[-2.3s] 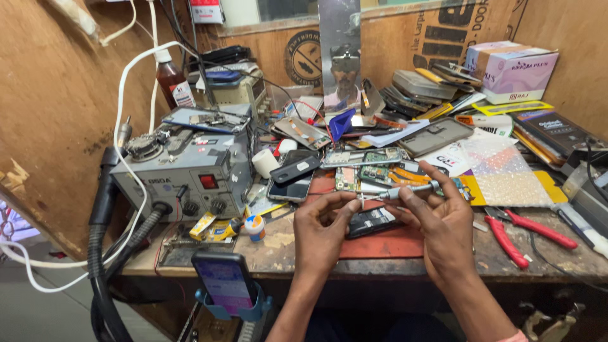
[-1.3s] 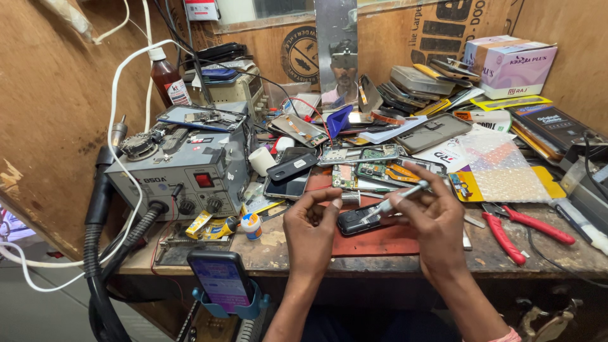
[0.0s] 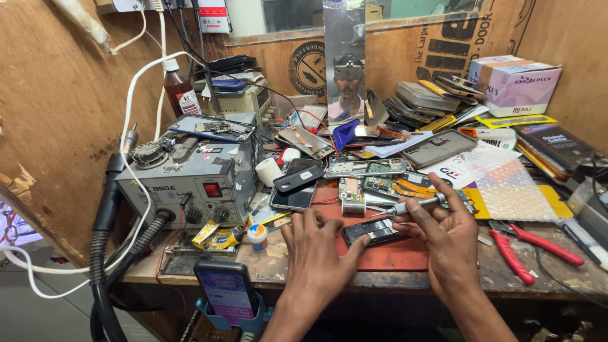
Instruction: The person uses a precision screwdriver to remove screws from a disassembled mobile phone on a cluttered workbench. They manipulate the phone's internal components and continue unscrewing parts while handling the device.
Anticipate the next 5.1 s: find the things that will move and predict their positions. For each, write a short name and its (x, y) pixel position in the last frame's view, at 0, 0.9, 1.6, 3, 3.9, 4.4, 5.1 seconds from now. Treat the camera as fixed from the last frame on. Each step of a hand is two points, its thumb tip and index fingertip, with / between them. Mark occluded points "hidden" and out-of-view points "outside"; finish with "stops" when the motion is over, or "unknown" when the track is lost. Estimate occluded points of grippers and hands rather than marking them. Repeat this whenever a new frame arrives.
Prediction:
silver precision screwdriver: (409, 206) (399, 200) (395, 201) (395, 204) (405, 201) (399, 201) (400, 202)
small black phone with open back: (372, 233) (376, 222) (376, 221) (379, 224) stops
left hand: (365, 242)/(340, 227) (364, 223)/(361, 216) (367, 226)/(363, 217) (371, 228)/(366, 219) (355, 212)/(361, 216) stops
right hand: (413, 206)/(430, 176) (403, 203)/(417, 167) (398, 200)/(409, 169) (399, 200)/(411, 169) (413, 198)/(425, 169) (400, 206)/(419, 171) (400, 207)/(420, 171)

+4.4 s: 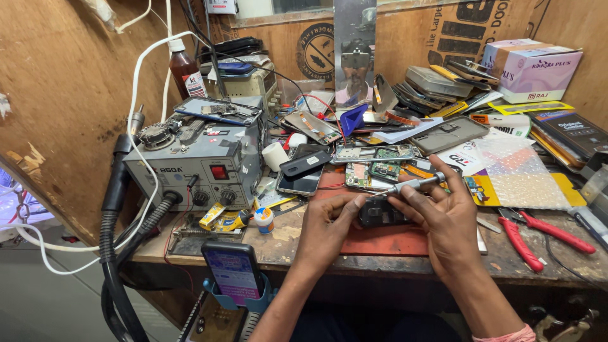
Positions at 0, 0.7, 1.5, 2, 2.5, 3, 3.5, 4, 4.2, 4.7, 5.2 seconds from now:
silver precision screwdriver: (408, 186) (408, 187) (405, 188) (404, 188) (402, 190) (396, 194) (393, 197) (413, 190) (424, 189) (440, 189) (451, 190)
small black phone with open back: (386, 212) (386, 212) (385, 212) (384, 211) (385, 213) (382, 214) (381, 215) (384, 212) (371, 206) (365, 194) (378, 217)
left hand: (362, 199)/(370, 199) (363, 199)/(370, 198) (375, 215)/(369, 196) (375, 216)/(368, 196) (374, 218)/(368, 195) (374, 219)/(367, 195) (372, 221)/(365, 199) (365, 213)/(364, 197) (348, 197)/(350, 183) (380, 183)/(367, 169) (396, 228)/(384, 200)
right hand: (408, 191)/(429, 157) (408, 192)/(430, 156) (398, 194)/(425, 150) (397, 195)/(424, 150) (391, 200)/(423, 150) (384, 204)/(422, 153) (381, 207)/(414, 157) (407, 194)/(442, 154) (420, 190)/(450, 161) (435, 190)/(472, 166) (442, 189)/(481, 167)

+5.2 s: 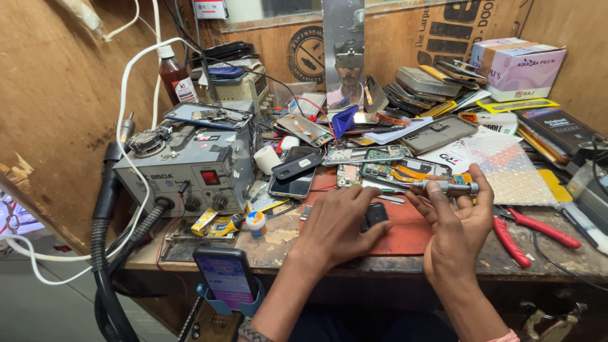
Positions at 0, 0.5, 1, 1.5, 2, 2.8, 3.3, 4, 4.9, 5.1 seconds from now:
silver precision screwdriver: (440, 188) (427, 198) (424, 200) (424, 199) (431, 195) (424, 199) stops
left hand: (387, 227)/(375, 199) (376, 232)/(372, 203) (375, 230)/(374, 210) (379, 230)/(382, 216) (382, 230)/(386, 222) stops
right hand: (431, 187)/(470, 165) (423, 202)/(442, 165) (421, 203)/(439, 167) (420, 203)/(438, 167) (426, 200)/(452, 164) (419, 203)/(440, 166) stops

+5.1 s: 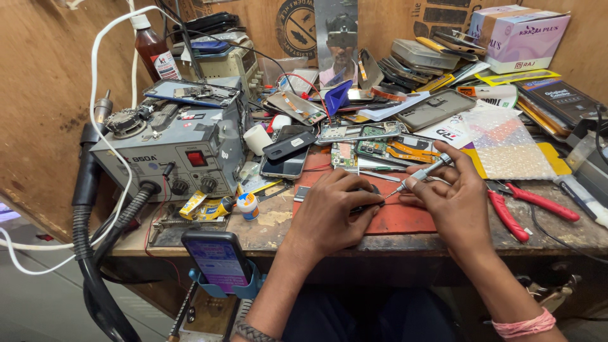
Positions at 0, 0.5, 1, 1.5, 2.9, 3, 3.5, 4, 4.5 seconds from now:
silver precision screwdriver: (418, 177) (391, 179) (384, 176) (396, 175) (391, 172) stops
left hand: (375, 211)/(379, 201) (376, 212)/(369, 192) (375, 212)/(368, 192) (363, 212)/(369, 190) (363, 213)/(364, 191) (361, 213)/(366, 192) (360, 212)/(371, 184) (361, 210)/(355, 185) (353, 199)/(351, 183)
right hand: (413, 180)/(436, 143) (382, 181)/(387, 139) (376, 176)/(370, 139) (382, 175)/(386, 135) (383, 173)/(382, 128) (380, 176)/(376, 126) (384, 181)/(380, 137) (378, 181)/(370, 141) (379, 181)/(373, 142)

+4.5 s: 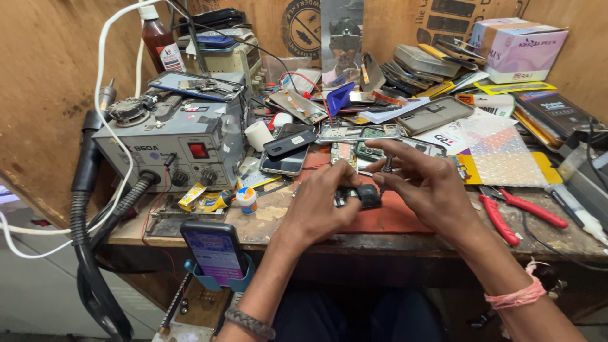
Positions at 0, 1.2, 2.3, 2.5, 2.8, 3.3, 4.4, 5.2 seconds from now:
silver precision screwdriver: (386, 174) (384, 177) (396, 173) (410, 163) (372, 183) (375, 182) (378, 182) (391, 184)
small black phone with open back: (354, 198) (356, 198) (353, 197) (348, 200) (352, 197) (354, 189) (362, 204) (368, 207)
left hand: (351, 197)/(350, 182) (336, 182)/(347, 182) (334, 185)/(340, 181) (324, 178)/(329, 173) (314, 184)/(325, 176) (292, 171)/(303, 164) (302, 176)/(305, 171) (331, 203)/(327, 197)
right hand: (377, 180)/(373, 142) (375, 185)/(368, 143) (390, 177)/(398, 129) (406, 173)/(414, 125) (370, 208)/(362, 173) (367, 196)/(378, 186) (376, 201)/(382, 183) (389, 186)/(385, 175)

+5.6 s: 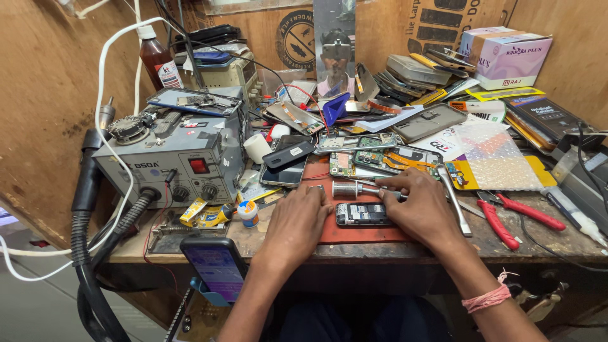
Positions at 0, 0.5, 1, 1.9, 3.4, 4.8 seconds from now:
silver precision screwdriver: (389, 194) (390, 185) (406, 161) (353, 183) (422, 166) (419, 170)
left hand: (329, 205)/(318, 205) (331, 213)/(325, 198) (356, 221)/(337, 203) (311, 189)/(320, 186) (354, 226)/(343, 196) (351, 227)/(343, 201)
right hand: (383, 192)/(380, 185) (388, 186)/(392, 179) (395, 168)/(424, 122) (351, 186)/(356, 151) (419, 168)/(444, 137) (415, 170)/(439, 139)

